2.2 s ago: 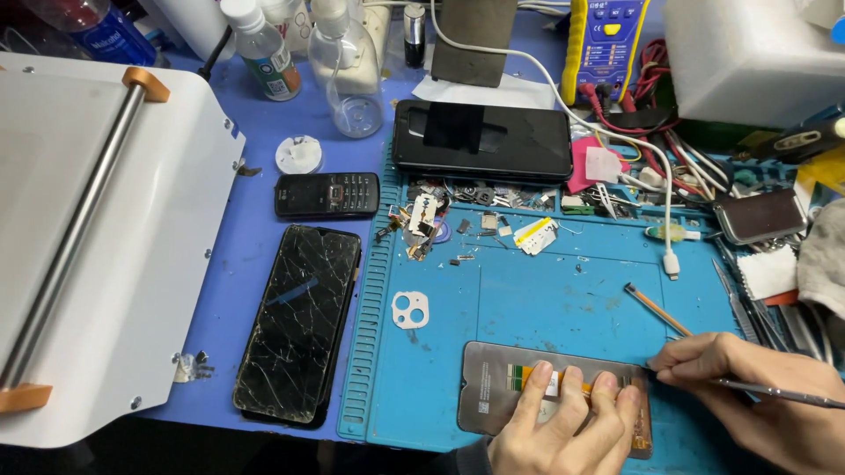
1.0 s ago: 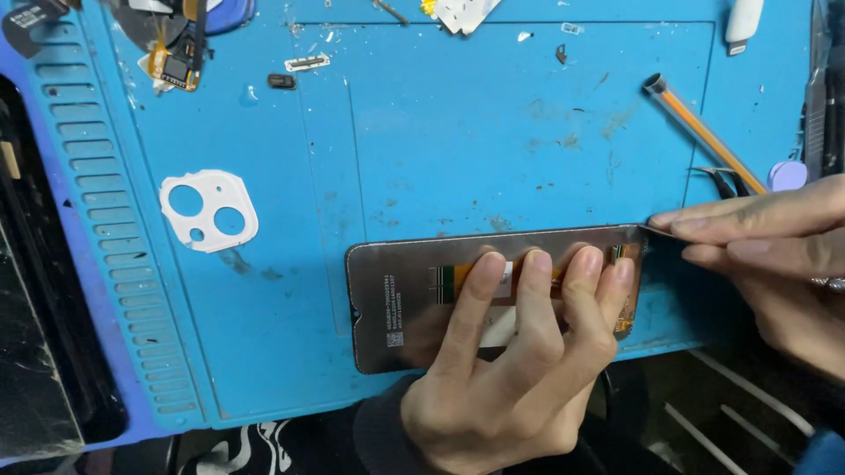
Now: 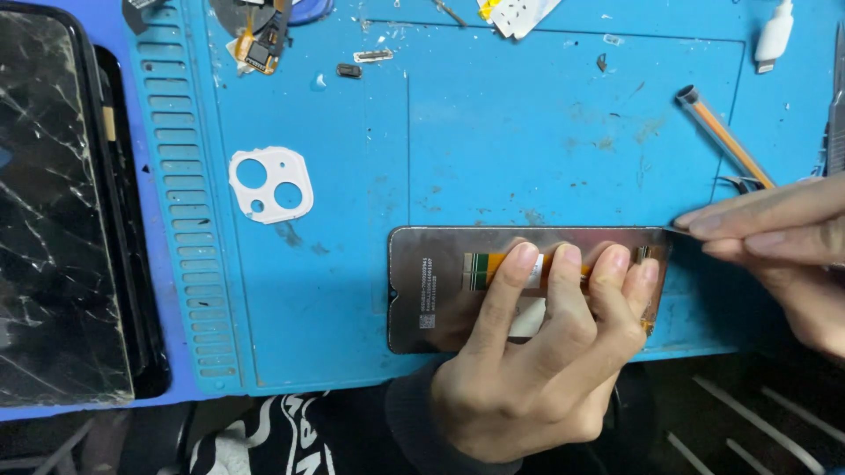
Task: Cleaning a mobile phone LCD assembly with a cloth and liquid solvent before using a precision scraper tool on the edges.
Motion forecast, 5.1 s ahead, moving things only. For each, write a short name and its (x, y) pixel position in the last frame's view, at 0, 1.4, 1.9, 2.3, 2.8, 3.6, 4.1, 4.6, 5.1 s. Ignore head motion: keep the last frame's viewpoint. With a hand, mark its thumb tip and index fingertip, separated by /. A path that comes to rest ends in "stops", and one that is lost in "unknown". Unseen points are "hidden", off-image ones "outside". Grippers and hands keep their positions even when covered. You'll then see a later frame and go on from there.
metal precision scraper knife: (821, 267) (815, 257) (832, 264) (830, 262) (813, 249) (818, 256) (831, 257) (823, 250) (806, 252)
left hand: (626, 284)/(618, 261) (625, 288)/(639, 260) (630, 289)/(628, 266) (630, 290)/(623, 267) (632, 289)/(606, 273) (632, 291)/(608, 275) (631, 291)/(603, 277) (628, 294)/(611, 273) (625, 294)/(615, 271)
right hand: (723, 237)/(739, 239) (709, 236)/(719, 243) (728, 237)/(738, 242) (723, 232)/(733, 240) (709, 238)/(716, 242) (704, 240)/(721, 241) (721, 234)/(731, 246) (707, 232)/(715, 244) (697, 231)/(695, 244)

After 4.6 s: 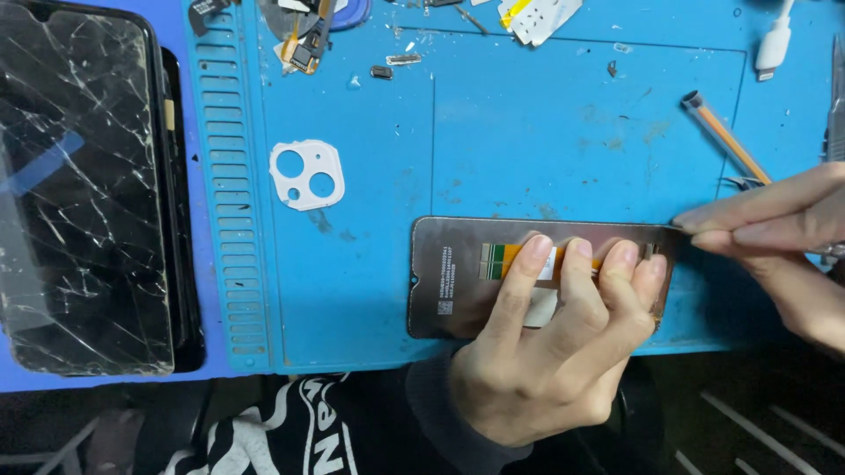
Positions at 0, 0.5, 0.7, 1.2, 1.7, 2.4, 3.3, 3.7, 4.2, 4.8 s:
metal precision scraper knife: (824, 249) (808, 251) (795, 249) (810, 248) (830, 238) (800, 245) (835, 267) (823, 261) (832, 269) (803, 255)
left hand: (637, 282)/(622, 262) (635, 282)/(626, 259) (633, 282)/(632, 255) (640, 285)/(633, 259) (641, 280)/(618, 262) (629, 283)/(643, 252) (640, 283)/(630, 260) (637, 285)/(628, 262) (640, 286)/(621, 265) (639, 285)/(633, 258)
right hand: (714, 232)/(721, 243) (703, 231)/(701, 243) (695, 234)/(716, 230) (701, 234)/(716, 243) (709, 229)/(708, 235) (688, 235)/(708, 242) (718, 239)/(729, 248) (706, 239)/(712, 248) (708, 244)/(722, 245) (697, 240)/(710, 246)

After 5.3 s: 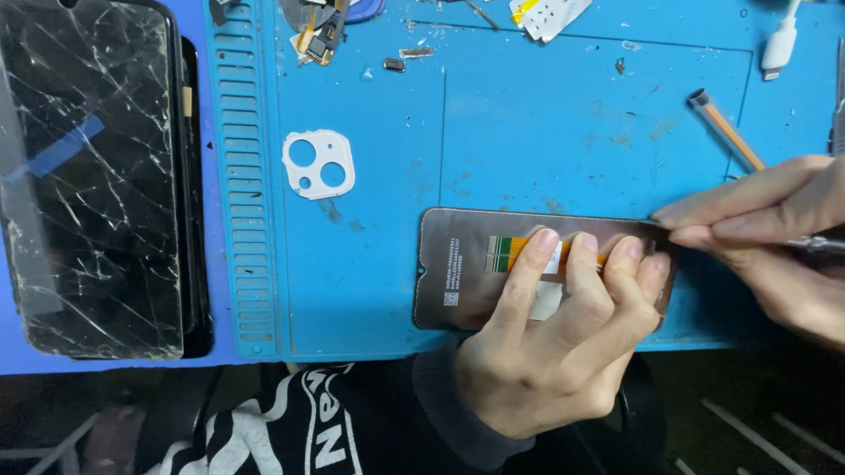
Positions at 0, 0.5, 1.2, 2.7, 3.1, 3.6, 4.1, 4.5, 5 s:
metal precision scraper knife: (803, 243) (820, 244) (794, 269) (844, 226) (817, 209) (809, 227) (810, 241) (803, 259) (815, 248)
left hand: (638, 278)/(621, 254) (643, 276)/(615, 258) (633, 273)/(628, 251) (630, 283)/(660, 250) (636, 284)/(662, 252) (631, 288)/(661, 254) (631, 285)/(659, 252) (637, 283)/(653, 251) (639, 283)/(651, 254)
right hand: (692, 236)/(706, 243) (696, 230)/(698, 239) (686, 233)/(704, 241) (732, 223)/(733, 228) (712, 214)/(757, 239) (730, 230)/(735, 237) (724, 232)/(723, 233) (700, 238)/(697, 236) (705, 242)/(702, 241)

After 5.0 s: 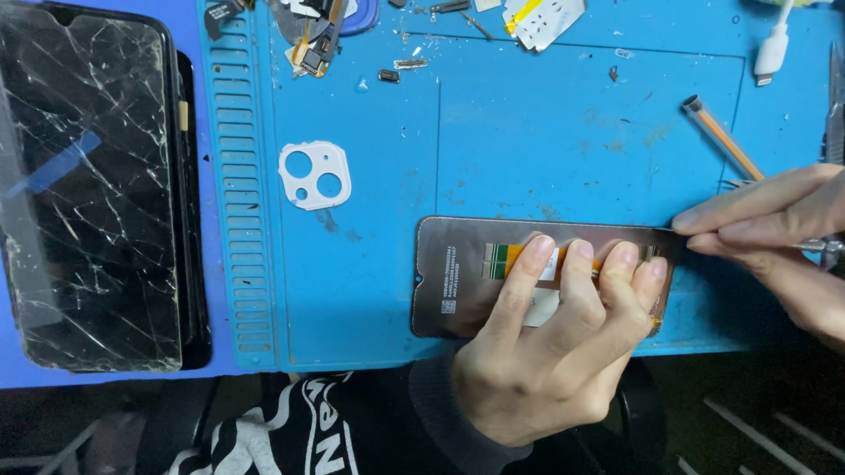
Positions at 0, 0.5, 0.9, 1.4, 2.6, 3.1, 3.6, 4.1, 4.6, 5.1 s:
metal precision scraper knife: (816, 245) (795, 242) (801, 240) (796, 235) (813, 234) (824, 222) (824, 234) (818, 232) (790, 234) (773, 244)
left hand: (635, 284)/(647, 254) (632, 285)/(643, 257) (638, 283)/(636, 257) (636, 284)/(639, 255) (632, 282)/(640, 253) (630, 283)/(650, 253) (634, 284)/(652, 255) (633, 285)/(650, 256) (633, 287)/(628, 261) (632, 289)/(620, 262)
right hand: (705, 240)/(702, 239) (695, 235)/(702, 238) (689, 233)/(701, 238) (686, 235)/(702, 237) (708, 234)/(701, 240) (709, 229)/(717, 239) (711, 234)/(723, 231) (700, 235)/(715, 231) (691, 232)/(715, 220) (679, 236)/(706, 222)

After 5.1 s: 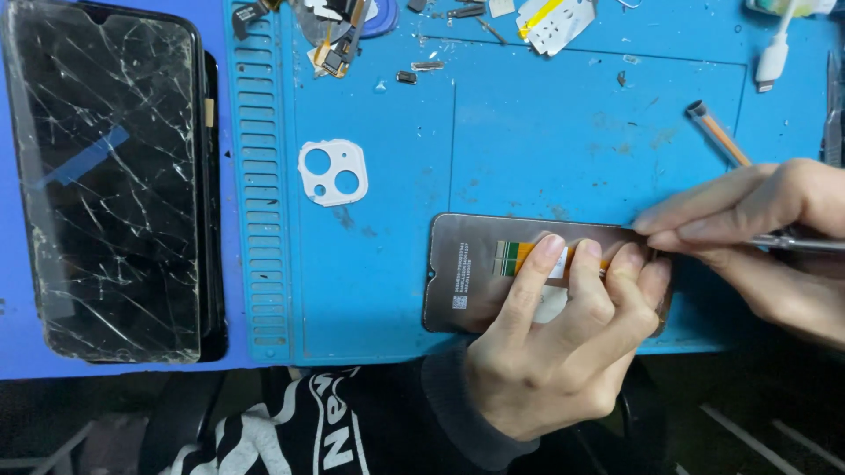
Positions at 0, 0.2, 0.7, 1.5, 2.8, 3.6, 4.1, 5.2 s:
metal precision scraper knife: (780, 243) (787, 240) (791, 238) (804, 238) (810, 240) (785, 246) (788, 240) (778, 235)
right hand: (688, 236)/(715, 221) (685, 236)/(705, 233) (684, 236)/(709, 226) (708, 244)/(696, 242) (710, 237)/(703, 241) (697, 239)/(698, 234) (695, 228)/(705, 228) (683, 233)/(706, 240)

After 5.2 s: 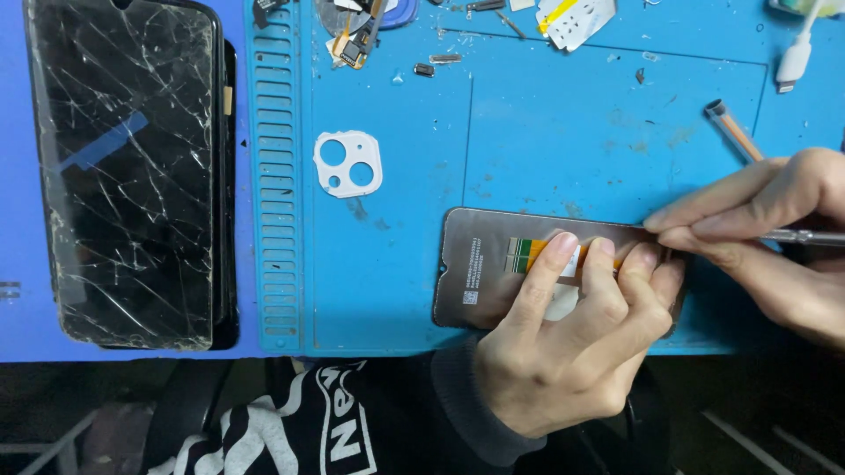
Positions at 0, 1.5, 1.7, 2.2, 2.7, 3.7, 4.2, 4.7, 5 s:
metal precision scraper knife: (791, 236) (810, 232) (813, 235) (789, 231) (790, 230) (808, 237) (815, 215) (811, 224) (799, 258)
left hand: (652, 280)/(647, 255) (640, 288)/(644, 260) (643, 290)/(638, 263) (646, 283)/(646, 262) (637, 283)/(643, 263) (631, 295)/(645, 261) (651, 294)/(645, 268) (627, 351)/(654, 304) (603, 321)/(621, 288)
right hand: (694, 232)/(717, 240) (695, 225)/(730, 217) (702, 230)/(711, 232) (692, 226)/(724, 218) (686, 225)/(723, 217) (696, 230)/(711, 231) (712, 215)/(714, 227) (739, 230)/(723, 229) (706, 246)/(706, 226)

